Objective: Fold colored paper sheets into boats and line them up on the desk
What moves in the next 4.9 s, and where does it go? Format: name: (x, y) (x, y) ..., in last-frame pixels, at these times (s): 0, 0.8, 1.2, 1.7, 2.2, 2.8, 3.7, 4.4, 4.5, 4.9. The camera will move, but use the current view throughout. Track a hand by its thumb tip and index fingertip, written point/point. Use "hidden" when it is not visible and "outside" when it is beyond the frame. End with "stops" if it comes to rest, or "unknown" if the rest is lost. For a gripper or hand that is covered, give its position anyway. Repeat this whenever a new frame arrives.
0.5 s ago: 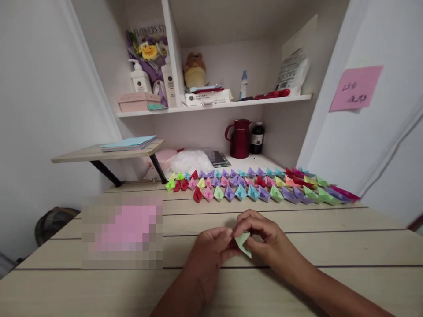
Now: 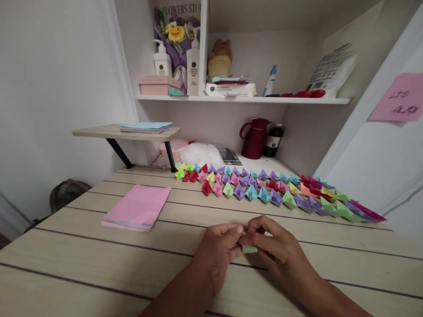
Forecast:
light green paper boat: (249, 247) (245, 235) (243, 233) (244, 221) (245, 225) (244, 221) (247, 232) (247, 234) (247, 235) (243, 234)
left hand: (250, 227)/(252, 230) (241, 222)/(243, 219) (241, 221)/(240, 219) (230, 211)/(226, 207) (244, 221)/(244, 230) (242, 224)/(242, 229) (245, 233)/(247, 229) (240, 231)/(245, 234) (240, 231)/(244, 235) (230, 228)/(234, 231)
right hand: (257, 242)/(238, 244) (252, 226)/(248, 243) (241, 238)/(249, 252) (243, 226)/(248, 239) (245, 230)/(249, 246) (241, 229)/(246, 240) (251, 228)/(251, 234) (252, 232)/(249, 236) (253, 233)/(250, 237) (252, 231)/(253, 237)

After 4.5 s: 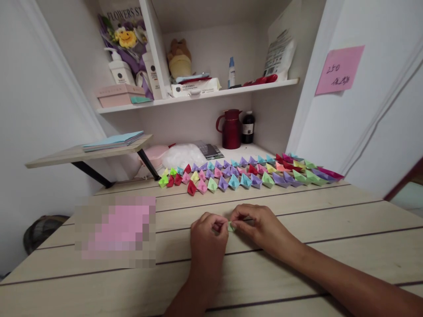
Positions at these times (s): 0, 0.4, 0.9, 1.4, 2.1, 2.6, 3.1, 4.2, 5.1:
left hand: (224, 225)/(229, 227) (216, 224)/(218, 226) (215, 224)/(217, 224) (217, 227)/(223, 228) (217, 225)/(221, 226) (217, 226)/(220, 216) (225, 233)/(230, 224) (224, 232)/(229, 227) (225, 233)/(231, 229)
right hand: (235, 223)/(233, 228) (234, 221)/(236, 227) (231, 223)/(230, 214) (238, 227)/(229, 220) (237, 226)/(229, 223) (235, 225)/(230, 224) (237, 227)/(230, 226) (235, 226)/(228, 226) (243, 226)/(233, 225)

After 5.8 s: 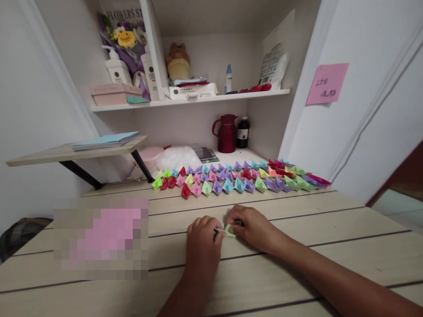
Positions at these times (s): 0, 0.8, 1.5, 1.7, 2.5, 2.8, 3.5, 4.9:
light green paper boat: (227, 232) (223, 221) (222, 223) (223, 220) (228, 228) (213, 217) (216, 221) (206, 213)
left hand: (220, 234)/(223, 234) (215, 223)/(216, 226) (219, 227)/(222, 226) (220, 225)/(220, 228) (230, 228)/(228, 235) (216, 214)/(221, 224) (220, 217)/(224, 229) (211, 213)/(208, 217)
right hand: (233, 228)/(228, 228) (226, 224)/(231, 220) (227, 223)/(223, 213) (223, 224)/(222, 205) (228, 208)/(231, 230) (233, 201)/(226, 230) (219, 225)/(223, 235) (219, 248)/(232, 261)

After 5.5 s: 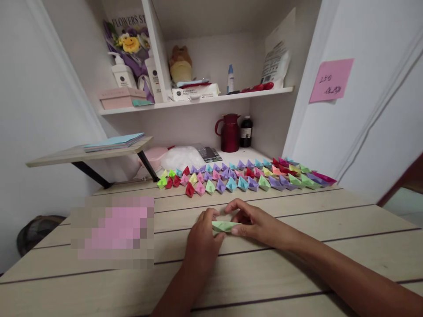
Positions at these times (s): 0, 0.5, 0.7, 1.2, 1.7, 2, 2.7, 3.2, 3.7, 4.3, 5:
light green paper boat: (224, 226) (228, 228) (228, 226) (229, 228) (232, 227) (233, 231) (227, 221) (228, 222) (228, 223) (219, 219) (178, 199)
left hand: (219, 236)/(220, 220) (216, 240)/(221, 237) (216, 237)/(223, 238) (224, 234)/(225, 242) (224, 234)/(225, 242) (227, 234)/(228, 241) (222, 242)/(222, 232) (216, 232)/(218, 223) (219, 239)/(225, 224) (221, 233)/(223, 237) (171, 209)/(174, 203)
right hand: (233, 232)/(227, 216) (241, 226)/(237, 229) (240, 222)/(236, 225) (239, 223)/(235, 229) (239, 226)/(228, 221) (237, 225)/(230, 227) (239, 208)/(235, 211) (246, 220)/(239, 220) (246, 220)/(240, 224) (243, 219)/(238, 223) (238, 216)/(239, 222)

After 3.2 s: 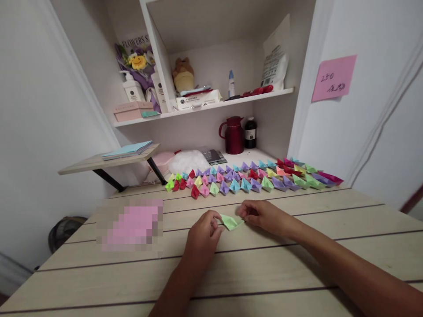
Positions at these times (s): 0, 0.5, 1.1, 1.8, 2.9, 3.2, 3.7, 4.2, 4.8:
light green paper boat: (231, 222) (230, 222) (222, 219) (185, 200) (186, 201) (187, 199) (187, 196) (179, 193) (178, 191)
left hand: (219, 231)/(221, 222) (222, 237)/(228, 223) (224, 231)/(226, 235) (179, 209)/(181, 204) (178, 209)/(181, 207) (181, 210)/(183, 202) (183, 205)/(184, 204) (175, 204)/(175, 195) (187, 198)/(186, 195)
right hand: (248, 220)/(241, 220) (248, 220)/(243, 224) (246, 219)/(241, 223) (241, 216)/(242, 222) stops

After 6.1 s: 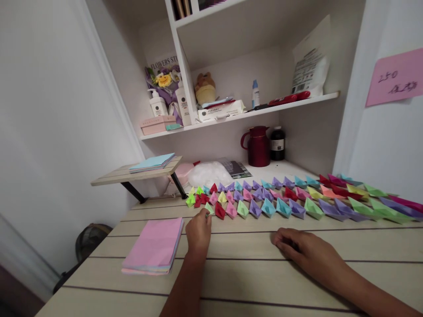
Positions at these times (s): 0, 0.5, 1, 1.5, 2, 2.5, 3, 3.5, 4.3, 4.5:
left hand: (209, 217)/(208, 216) (207, 219)/(198, 206) (208, 221)/(198, 217) (210, 221)/(201, 216) (206, 220)/(202, 216) (205, 221)/(203, 216) (206, 222)/(203, 215) (201, 222)/(202, 213) (206, 224)/(217, 215) (202, 223)/(211, 211)

